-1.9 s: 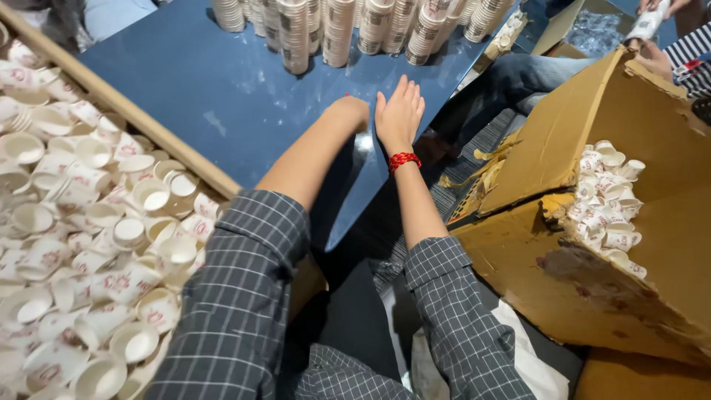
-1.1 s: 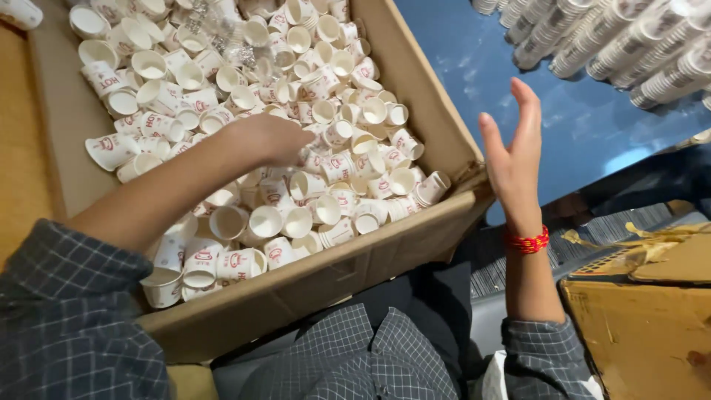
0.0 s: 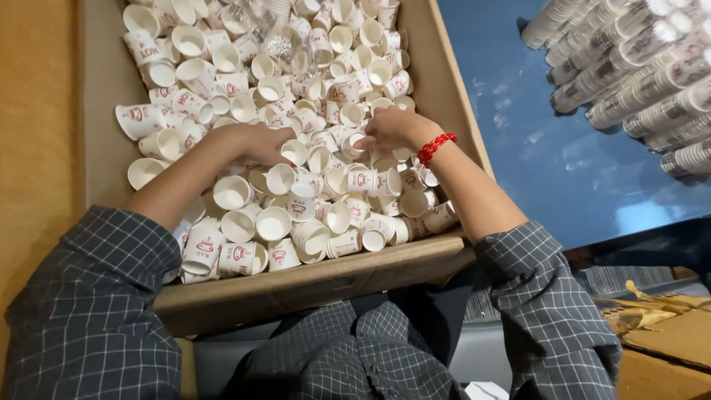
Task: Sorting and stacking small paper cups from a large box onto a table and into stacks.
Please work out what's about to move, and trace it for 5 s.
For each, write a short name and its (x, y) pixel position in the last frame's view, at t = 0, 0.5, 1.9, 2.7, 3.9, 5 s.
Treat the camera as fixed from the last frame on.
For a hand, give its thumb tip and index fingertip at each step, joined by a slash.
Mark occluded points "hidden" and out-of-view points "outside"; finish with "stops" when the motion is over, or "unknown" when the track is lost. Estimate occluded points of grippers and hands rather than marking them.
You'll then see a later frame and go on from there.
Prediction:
small white paper cup: hidden hidden (503, 252) (501, 295) (569, 224) hidden
small white paper cup: hidden hidden (481, 293) (465, 311) (492, 284) (562, 220)
left hand: (288, 176)/(288, 146) (287, 167)/(298, 144) (476, 292)/(496, 296) (456, 317)/(476, 317) (488, 276)/(515, 275) (465, 234)/(493, 205)
right hand: (356, 150)/(375, 146) (359, 163)/(351, 149) (556, 226)/(581, 215) (485, 319)/(489, 286) (553, 213)/(595, 216) (542, 211)/(563, 209)

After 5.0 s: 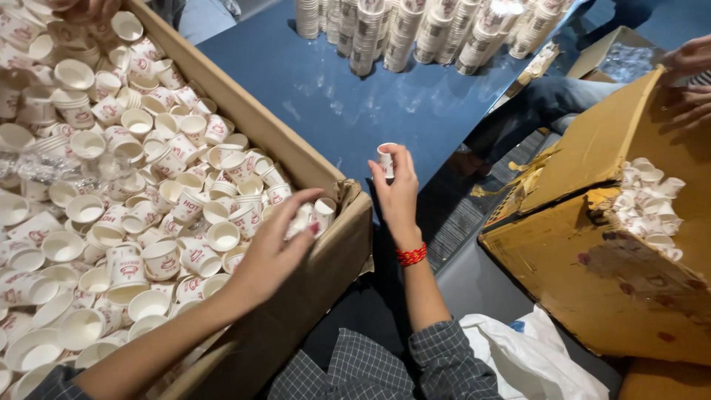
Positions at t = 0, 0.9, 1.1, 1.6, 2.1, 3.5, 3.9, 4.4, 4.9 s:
small white paper cup: (302, 220) (303, 231) (321, 238) (424, 193) (429, 153) hidden hidden hidden hidden
small white paper cup: hidden hidden (294, 215) (353, 307) (353, 270) (371, 168) (376, 171) (363, 183) (363, 183)
small white paper cup: hidden hidden hidden hidden hidden hidden hidden (302, 225) (369, 191)
left hand: (312, 230)/(318, 191) (301, 251)/(304, 198) (311, 263)/(315, 206) (357, 344)/(345, 303) (358, 305)/(359, 259) (279, 219)/(275, 204) (301, 254)/(287, 215) (312, 240)/(303, 198) (322, 243)/(318, 195)
right hand: (372, 162)/(383, 151) (296, 264)/(309, 223) (309, 261)/(322, 247) (422, 189)/(445, 178) (416, 156)/(443, 131) (366, 170)/(382, 139) (368, 178)/(386, 155) (306, 269)/(325, 216) (364, 199)/(387, 188)

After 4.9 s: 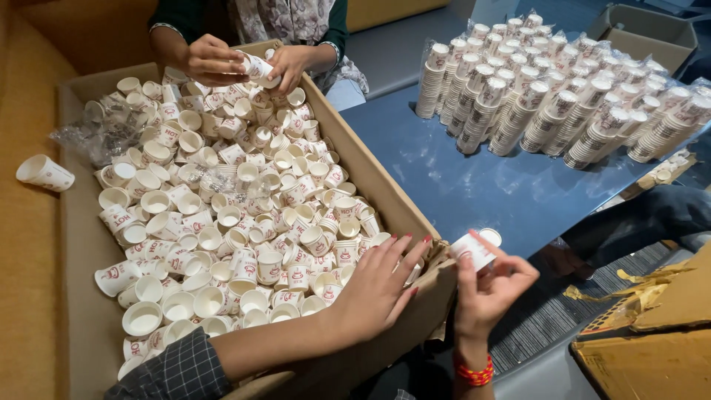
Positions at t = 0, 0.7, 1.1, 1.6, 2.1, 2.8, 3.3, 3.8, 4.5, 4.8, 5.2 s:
small white paper cup: (472, 251) (484, 221) (491, 230) (504, 237) (499, 241) hidden hidden hidden hidden hidden hidden
small white paper cup: hidden hidden hidden (356, 234) (431, 288) (486, 242) hidden hidden hidden hidden hidden
small white paper cup: hidden hidden hidden hidden (419, 295) (425, 324) (509, 233) (491, 230) stops
small white paper cup: hidden hidden hidden hidden hidden hidden hidden (405, 259) (415, 251) (427, 240) (419, 256)
left hand: (415, 288)/(423, 243) (370, 315)/(375, 277) (354, 296)/(374, 273) (365, 240)/(373, 214) (429, 305)/(444, 265) (433, 309)/(434, 314) (431, 304)/(441, 294) (365, 304)/(375, 263) (378, 279)/(378, 248) (401, 281)/(399, 239) (397, 281)/(392, 243)
right hand: (463, 257)/(488, 253) (469, 220)/(492, 220) (467, 226)/(495, 228) (480, 231)/(514, 237) (472, 302)/(492, 270) (467, 255)/(493, 224) (486, 239)/(528, 219) (529, 267)/(587, 264) (475, 307)/(509, 289) (410, 301)/(444, 266) (429, 312)/(453, 269)

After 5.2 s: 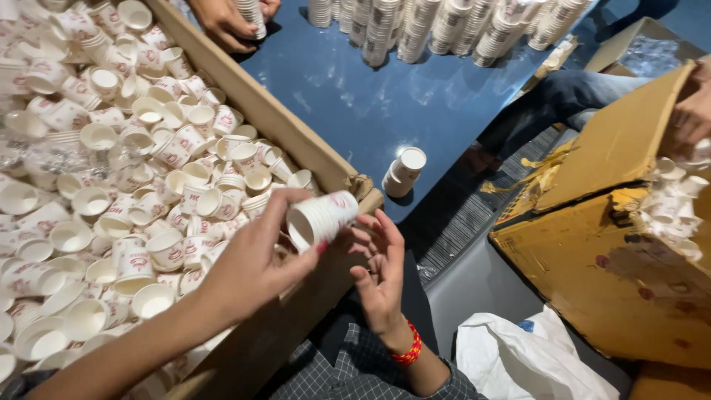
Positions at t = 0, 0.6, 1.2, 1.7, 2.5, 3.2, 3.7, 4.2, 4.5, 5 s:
small white paper cup: (337, 210) (415, 224) (393, 162) (393, 162) hidden hidden hidden hidden hidden hidden
small white paper cup: hidden (353, 255) (358, 258) (436, 190) (387, 154) (387, 154) (387, 154) (387, 154) hidden hidden
small white paper cup: hidden hidden hidden (362, 265) (339, 247) (307, 363) (325, 338) (449, 154) (424, 131) (398, 158)
left hand: (317, 244)/(305, 202) (338, 275)/(333, 234) (343, 278)/(338, 233) (350, 275)/(337, 247) (342, 265)/(332, 234) (330, 244)/(336, 220) (336, 255)/(343, 227) (341, 260)/(346, 230) (341, 255)/(346, 229) (296, 278)/(309, 226)
right hand: (357, 267)/(376, 214) (410, 233)/(432, 207) (393, 210)/(428, 150) (415, 199)/(452, 167) (340, 277)/(346, 223) (344, 280)/(365, 241) (320, 362)/(313, 336) (430, 151)/(469, 141) (423, 135)/(452, 118) (431, 191)/(455, 172)

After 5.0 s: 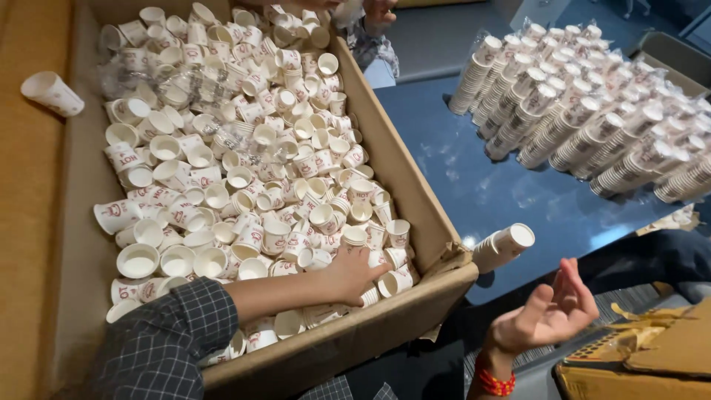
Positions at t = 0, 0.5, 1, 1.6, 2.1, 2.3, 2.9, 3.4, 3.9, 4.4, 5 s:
small white paper cup: hidden (449, 296) (538, 278) (530, 233) (520, 237) (520, 237) (520, 237) hidden hidden hidden hidden
small white paper cup: hidden hidden hidden hidden hidden hidden (481, 300) (546, 226) stops
small white paper cup: hidden hidden hidden hidden hidden hidden hidden hidden hidden (441, 233) (569, 249)
left hand: (362, 307)/(391, 266) (434, 298)/(451, 243) (409, 329)/(442, 311) (416, 330)/(447, 311) (359, 307)/(368, 288) (358, 280)/(365, 275) (414, 272)/(429, 255) (435, 293)/(449, 285) (368, 271)/(369, 239) (413, 228)/(424, 237) (438, 312)/(450, 270)
right hand: (541, 281)/(570, 275) (442, 304)/(469, 276) (525, 270)/(562, 278) (516, 227)/(532, 229) (538, 276)/(563, 276) (537, 290)/(553, 290) (439, 307)/(462, 290) (499, 214)/(534, 206) (481, 228)/(514, 226) (423, 290)/(464, 266) (546, 257)/(592, 247)

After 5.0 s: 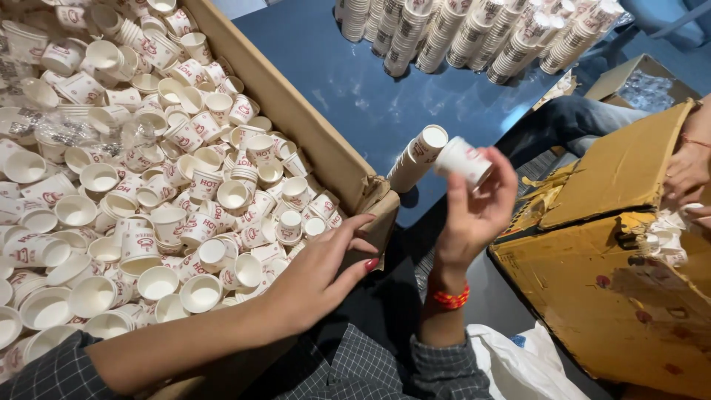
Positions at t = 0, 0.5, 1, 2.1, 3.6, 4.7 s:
small white paper cup: (463, 162) (444, 132) (433, 145) (425, 153) stops
left hand: (367, 262)/(368, 215) (368, 267)/(375, 231) (367, 263)/(375, 233) (272, 208)/(273, 190) (208, 227)/(202, 217) (201, 123)/(197, 109)
right hand: (452, 172)/(489, 149) (433, 136)/(456, 103) (404, 152)/(447, 124) (477, 223)/(521, 215) (453, 220)/(492, 201) (459, 228)/(500, 210)

